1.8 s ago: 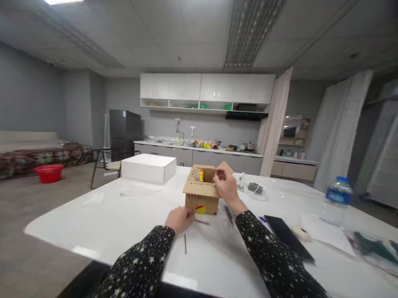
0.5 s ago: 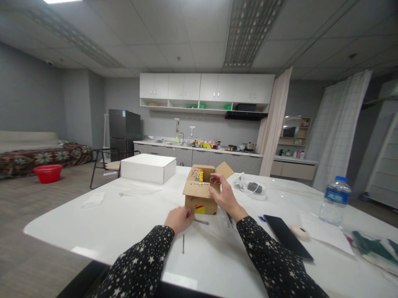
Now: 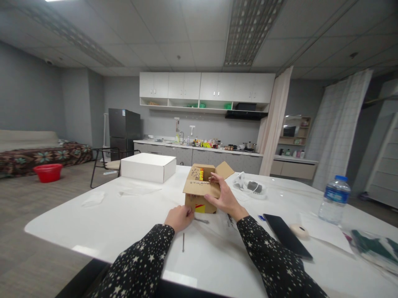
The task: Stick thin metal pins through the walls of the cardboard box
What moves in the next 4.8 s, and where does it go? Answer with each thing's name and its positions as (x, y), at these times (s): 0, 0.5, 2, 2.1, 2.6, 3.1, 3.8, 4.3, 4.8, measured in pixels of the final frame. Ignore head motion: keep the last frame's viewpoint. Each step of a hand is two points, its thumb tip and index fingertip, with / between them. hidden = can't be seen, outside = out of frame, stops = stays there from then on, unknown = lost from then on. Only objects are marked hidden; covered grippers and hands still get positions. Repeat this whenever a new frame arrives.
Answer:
right hand: (207, 196)/(211, 174) (206, 200)/(210, 172) (207, 200)/(209, 176) (206, 199)/(209, 177) (207, 199)/(208, 179) (206, 199)/(208, 180) (207, 199)/(208, 179) (208, 199)/(208, 184) (208, 200)/(207, 182)

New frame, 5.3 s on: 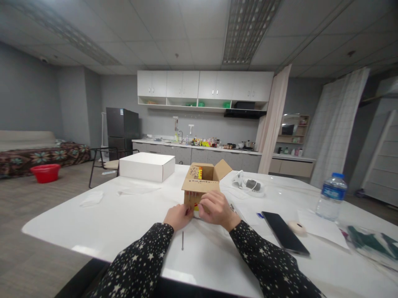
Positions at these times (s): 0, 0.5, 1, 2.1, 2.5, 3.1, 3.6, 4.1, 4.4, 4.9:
thin metal pin: hidden hidden hidden hidden hidden hidden hidden (201, 212) (199, 212) (198, 204)
right hand: (200, 205)/(201, 210) (199, 218)/(201, 221) (207, 218)/(205, 220) (204, 222)/(205, 221) (205, 218)/(203, 217) (202, 213)/(200, 210) (203, 214)/(200, 214) (202, 215)/(198, 215) (201, 216)/(196, 214) (197, 208)/(193, 203)

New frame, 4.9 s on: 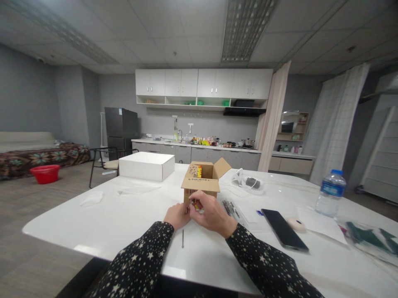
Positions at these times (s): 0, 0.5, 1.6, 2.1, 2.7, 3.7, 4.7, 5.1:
thin metal pin: (194, 203) (222, 177) (217, 178) hidden hidden hidden hidden hidden
right hand: (193, 206)/(189, 201) (220, 177)/(224, 175) (216, 179)/(217, 179) (215, 180)/(212, 172) (205, 197)/(210, 172) (207, 194)/(211, 174) (204, 198)/(207, 177) (205, 197)/(204, 196)

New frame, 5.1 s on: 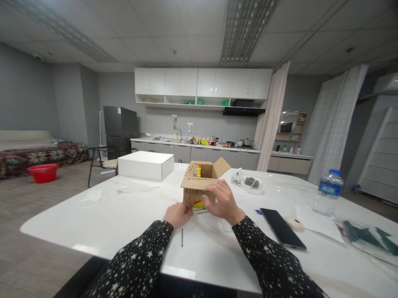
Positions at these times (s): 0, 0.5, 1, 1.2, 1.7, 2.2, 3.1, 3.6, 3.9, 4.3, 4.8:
thin metal pin: hidden hidden hidden hidden hidden hidden hidden (196, 209) (195, 209) (188, 207) (217, 181)
right hand: (205, 195)/(204, 194) (198, 213)/(199, 214) (203, 211)/(203, 213) (204, 211)/(203, 214) (203, 218)/(202, 219) (203, 212)/(201, 214) (202, 208)/(199, 207) (201, 211)/(198, 211) (198, 211)/(196, 212) (191, 210)/(187, 210) (217, 185)/(213, 181)

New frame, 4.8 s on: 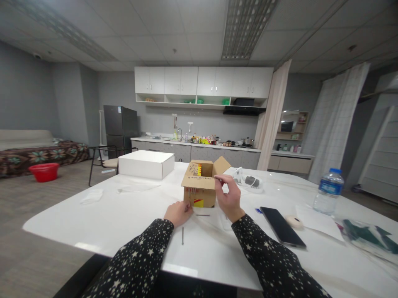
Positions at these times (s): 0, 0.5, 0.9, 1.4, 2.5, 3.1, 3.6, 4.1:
right hand: (218, 182)/(215, 178) (222, 175)/(223, 173) (219, 176)/(219, 173) (219, 176)/(221, 171) (215, 181)/(217, 171) (208, 193)/(216, 170) stops

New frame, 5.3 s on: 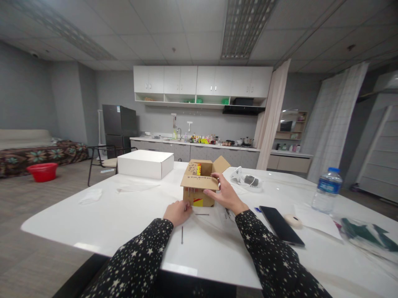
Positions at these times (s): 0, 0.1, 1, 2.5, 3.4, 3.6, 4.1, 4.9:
thin metal pin: (202, 214) (202, 214) (202, 214) (199, 216) (203, 217) (204, 215) (209, 208) (216, 199)
right hand: (206, 191)/(210, 175) (206, 191)/(210, 177) (209, 186)/(213, 176) (206, 218)/(201, 220) (209, 221)/(204, 218) (209, 220)/(205, 219) unknown

